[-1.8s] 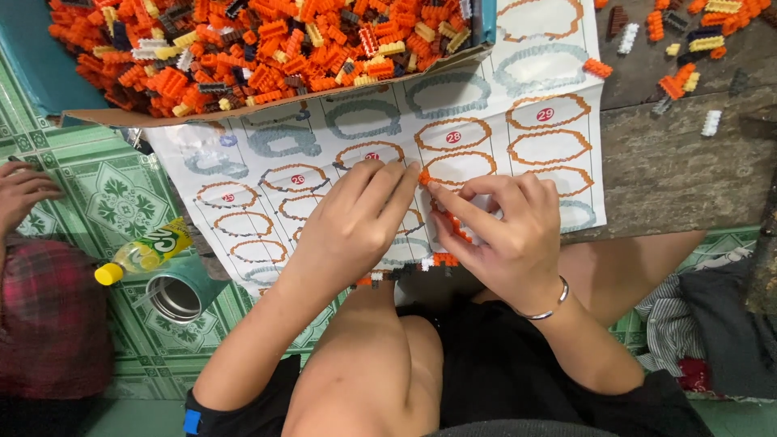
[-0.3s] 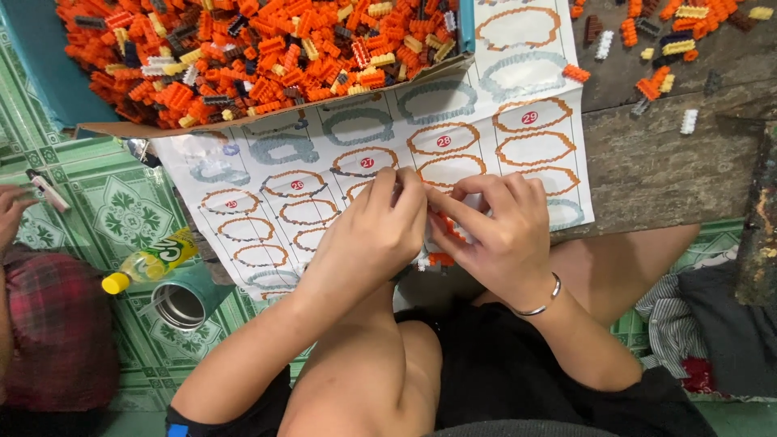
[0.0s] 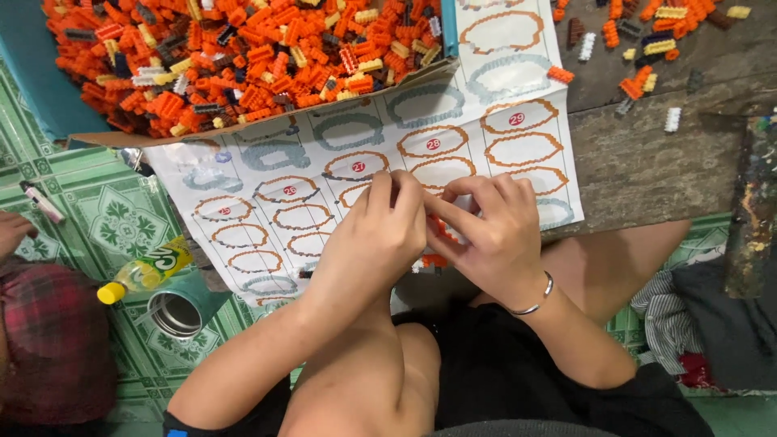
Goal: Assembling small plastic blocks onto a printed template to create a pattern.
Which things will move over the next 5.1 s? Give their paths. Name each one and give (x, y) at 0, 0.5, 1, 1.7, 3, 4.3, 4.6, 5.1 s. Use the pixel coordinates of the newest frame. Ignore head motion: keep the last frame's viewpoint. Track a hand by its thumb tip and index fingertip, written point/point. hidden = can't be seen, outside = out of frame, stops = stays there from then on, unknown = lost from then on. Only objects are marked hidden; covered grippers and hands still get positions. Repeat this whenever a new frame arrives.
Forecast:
left hand: (396, 184)/(396, 185) (392, 208)/(407, 168) (395, 208)/(401, 180) (389, 211)/(392, 191) (397, 203)/(393, 187) (398, 206)/(396, 192) stops

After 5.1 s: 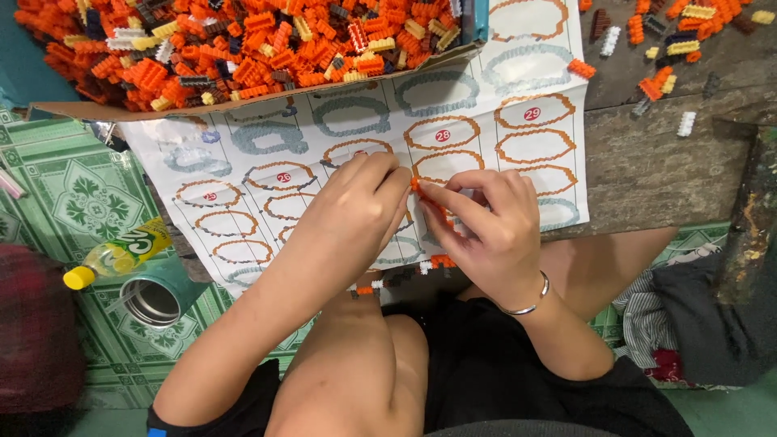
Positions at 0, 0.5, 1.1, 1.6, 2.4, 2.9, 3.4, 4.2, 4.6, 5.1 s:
chain of orange, black and white blocks: (441, 261) (439, 261) (438, 267) (438, 270) (430, 277) (431, 275) (432, 275) (442, 276) (436, 271) (439, 271)
left hand: (402, 196)/(405, 184) (395, 204)/(402, 188) (399, 203)/(404, 196) (388, 214)/(384, 185) (264, 273)/(257, 267) (268, 266)/(268, 258) (269, 266)/(268, 258) (263, 270)/(261, 267) (353, 303)/(346, 276) (343, 295)/(348, 274)
right hand: (430, 202)/(427, 184) (429, 203)/(424, 184) (427, 204)/(424, 192) (452, 212)/(447, 185) (456, 194)/(470, 187) (457, 196)/(470, 187) (460, 196)/(473, 184) (443, 198)/(455, 186) (428, 204)/(437, 196) (636, 66)/(653, 52)

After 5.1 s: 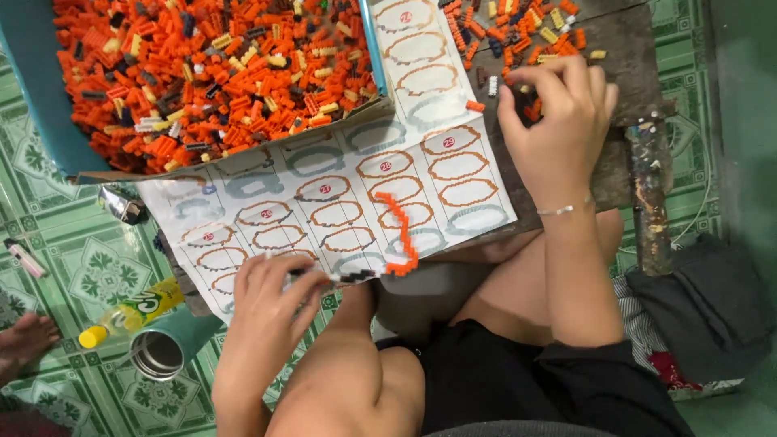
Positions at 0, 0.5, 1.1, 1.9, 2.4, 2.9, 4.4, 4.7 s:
chain of orange, black and white blocks: (398, 267) (358, 273) (320, 259) (313, 255) stops
small orange block: hidden (459, 144) (418, 196) (405, 206) (394, 211) (390, 210) stops
left hand: (318, 297)/(320, 277) (278, 258)/(282, 238) (393, 242)/(382, 205) (377, 251)/(381, 212) (377, 252)/(381, 213) (377, 252)/(379, 214) (375, 255)/(378, 224) (374, 254)/(381, 217)
right hand: (508, 89)/(514, 78) (461, 149)/(460, 128) (411, 201)/(413, 187) (418, 215)/(402, 197) (406, 216)/(391, 201) (404, 216)/(389, 203) (397, 222)/(386, 209) (456, 154)/(451, 138)

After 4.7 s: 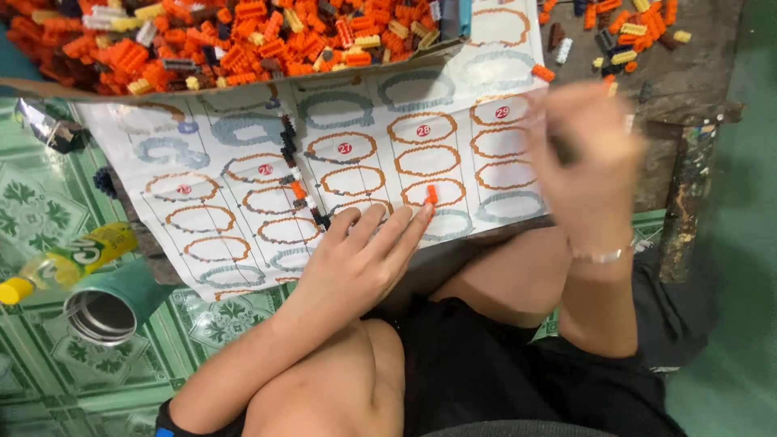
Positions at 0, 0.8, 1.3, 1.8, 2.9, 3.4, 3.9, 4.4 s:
small orange block: (543, 73) (447, 175) (437, 178) (434, 185) (429, 188) (432, 184) (427, 190) (428, 195)
small orange block: (599, 88) (599, 88) (599, 88) (599, 88) (599, 88) (602, 93) (523, 145) (456, 184)
left hand: (406, 235)/(426, 196) (397, 235)/(407, 203) (389, 234)/(420, 189) (388, 232)/(419, 191) (407, 231)/(419, 195) (408, 233)/(422, 197) (389, 239)/(417, 199) (396, 238)/(414, 202)
right hand: (524, 132)/(526, 112) (448, 192)/(448, 160) (448, 194)/(439, 169) (447, 196)/(434, 171) (442, 200)/(430, 179) (585, 102)/(598, 81) (523, 152)/(524, 129) (469, 204)/(460, 171)

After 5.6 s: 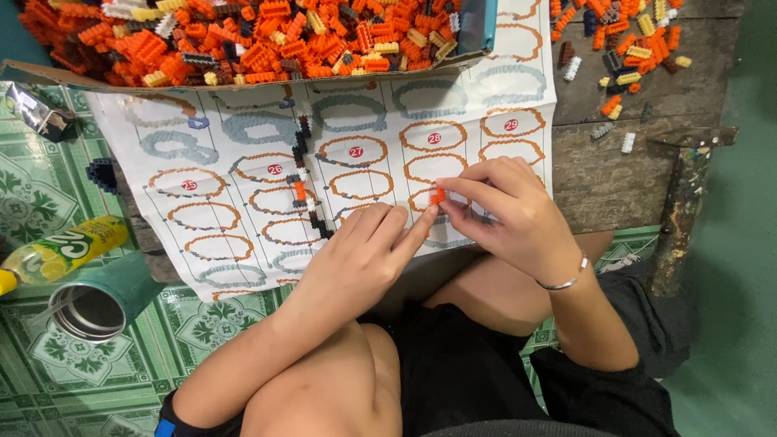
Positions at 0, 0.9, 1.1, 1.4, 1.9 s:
chain of orange, black and white blocks: (340, 246) (356, 274) (357, 276) (440, 277) (474, 262)
small orange block: (439, 193) (434, 191) (438, 193) (457, 168) (425, 158)
left hand: (397, 240)/(428, 202) (338, 239)/(351, 202) (296, 228)/(330, 189) (354, 248)/(359, 222) (273, 384)/(273, 368)
right hand: (448, 206)/(443, 184) (454, 201)/(473, 209) (414, 235)/(449, 215) (471, 207)/(483, 188) (461, 175)/(458, 156)

